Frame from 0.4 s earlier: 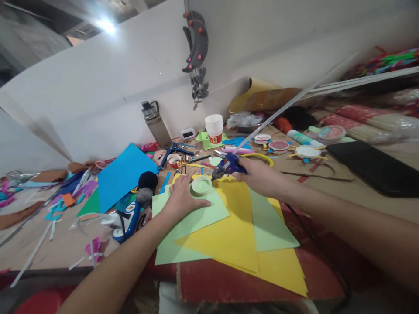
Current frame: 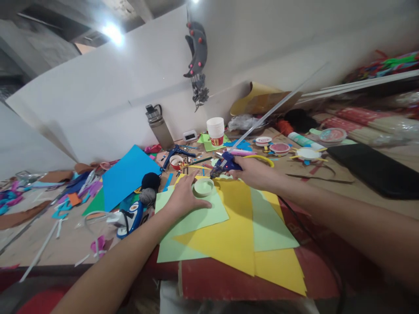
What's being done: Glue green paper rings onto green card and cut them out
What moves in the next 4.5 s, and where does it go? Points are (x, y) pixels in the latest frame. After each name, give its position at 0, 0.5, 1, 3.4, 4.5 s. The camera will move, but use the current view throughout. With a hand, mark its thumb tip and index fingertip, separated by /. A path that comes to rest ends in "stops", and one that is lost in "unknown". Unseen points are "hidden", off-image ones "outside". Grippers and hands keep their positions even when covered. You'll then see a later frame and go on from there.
blue hot glue gun: (227, 163) (231, 163) (231, 165) hidden (235, 159)
small light green card: (193, 212) (191, 204) (190, 201) (203, 173) (206, 182)
pale green paper ring: (203, 188) (206, 189) (207, 191) (216, 185) (217, 193)
yellow card sheet: (226, 229) (219, 232) (219, 232) (209, 236) (209, 236)
left hand: (212, 205)/(199, 170) (207, 200)/(197, 173) (211, 210)/(198, 182) (220, 195)/(213, 177) (204, 210)/(201, 179)

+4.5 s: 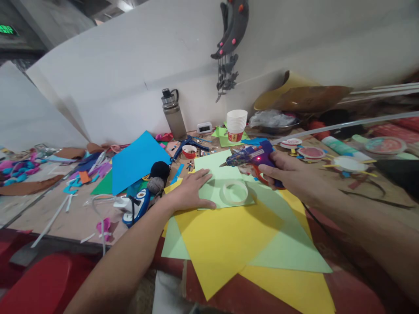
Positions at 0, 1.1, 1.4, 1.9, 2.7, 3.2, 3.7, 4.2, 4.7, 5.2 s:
blue hot glue gun: (259, 157) (255, 156) (254, 157) (263, 152) (260, 154) (261, 154) (267, 151) (263, 155) (269, 153) (263, 152)
paper ring with red outside: (189, 151) (189, 151) (189, 152) (206, 186) (208, 195) stops
left hand: (215, 208)/(214, 174) (185, 153)/(188, 153) (185, 147)/(189, 148) (209, 193)/(205, 194) (214, 205)/(213, 186) (207, 170)/(207, 164) (208, 170)/(205, 165) (203, 167)/(203, 168) (214, 165)/(212, 162) (245, 197)/(240, 183)
right hand: (257, 165)/(265, 170) (254, 165)/(261, 170) (254, 166)/(263, 171) (261, 160)/(266, 165) (257, 163)/(262, 166) (257, 163)/(262, 166) (259, 159)/(262, 161) (255, 163)/(259, 164) (261, 160)/(265, 164) (257, 162)/(258, 162)

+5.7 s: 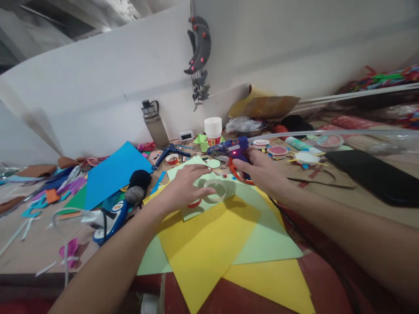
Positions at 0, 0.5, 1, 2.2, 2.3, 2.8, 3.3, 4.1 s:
blue hot glue gun: (236, 149) (236, 151) (231, 154) (230, 168) (230, 169) (232, 172) (226, 181) (225, 184)
left hand: (216, 190)/(213, 172) (196, 210)/(197, 187) (197, 210)/(196, 190) (194, 214)/(198, 187) (195, 214)/(198, 188) (196, 212)/(198, 190) (193, 213)/(198, 188) (193, 210)/(195, 192)

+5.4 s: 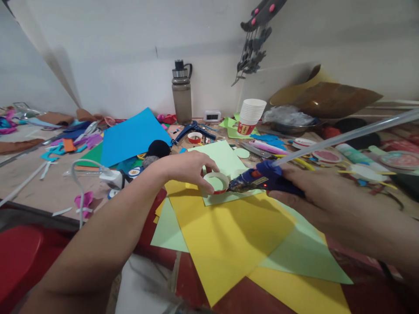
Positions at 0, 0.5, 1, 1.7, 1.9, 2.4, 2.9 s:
blue hot glue gun: hidden (266, 172) (251, 168) (259, 141) (262, 146) (266, 149) (275, 134)
left hand: (216, 193)/(219, 176) (215, 193)/(220, 176) (212, 191)/(218, 176) (215, 193)/(216, 175) (215, 196)/(220, 171) (212, 195)/(217, 171) (220, 165)/(214, 160)

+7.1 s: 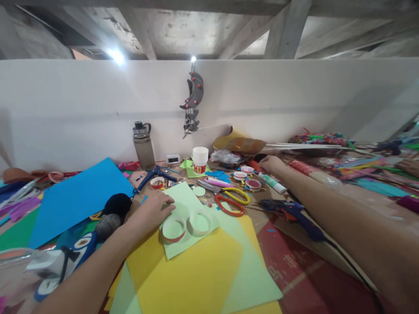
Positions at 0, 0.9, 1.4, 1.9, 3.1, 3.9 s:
white paper drum with yellow sticks: (240, 175) (238, 174) (239, 173) hidden (247, 168) (248, 170)
right hand: (249, 164)/(250, 162) (238, 176)/(239, 175) (237, 167)/(242, 171) unknown

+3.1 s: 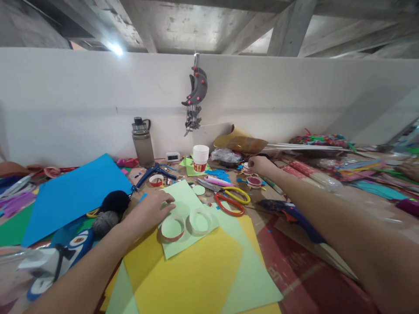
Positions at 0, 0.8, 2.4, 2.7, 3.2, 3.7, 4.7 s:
red-handled scissors: (226, 202) (226, 202) (226, 202) (226, 202) (226, 204) (221, 196) (192, 186)
left hand: (174, 204)/(174, 203) (174, 200)/(173, 200) (172, 199)/(172, 198) (171, 197)/(172, 200) (173, 200)/(172, 202) (175, 238)/(182, 212) unknown
right hand: (250, 169)/(249, 168) (255, 184)/(254, 177) (239, 162)/(240, 157) (219, 186)/(219, 184) (226, 203)/(221, 189) (218, 195)/(216, 182) (186, 182)/(189, 178)

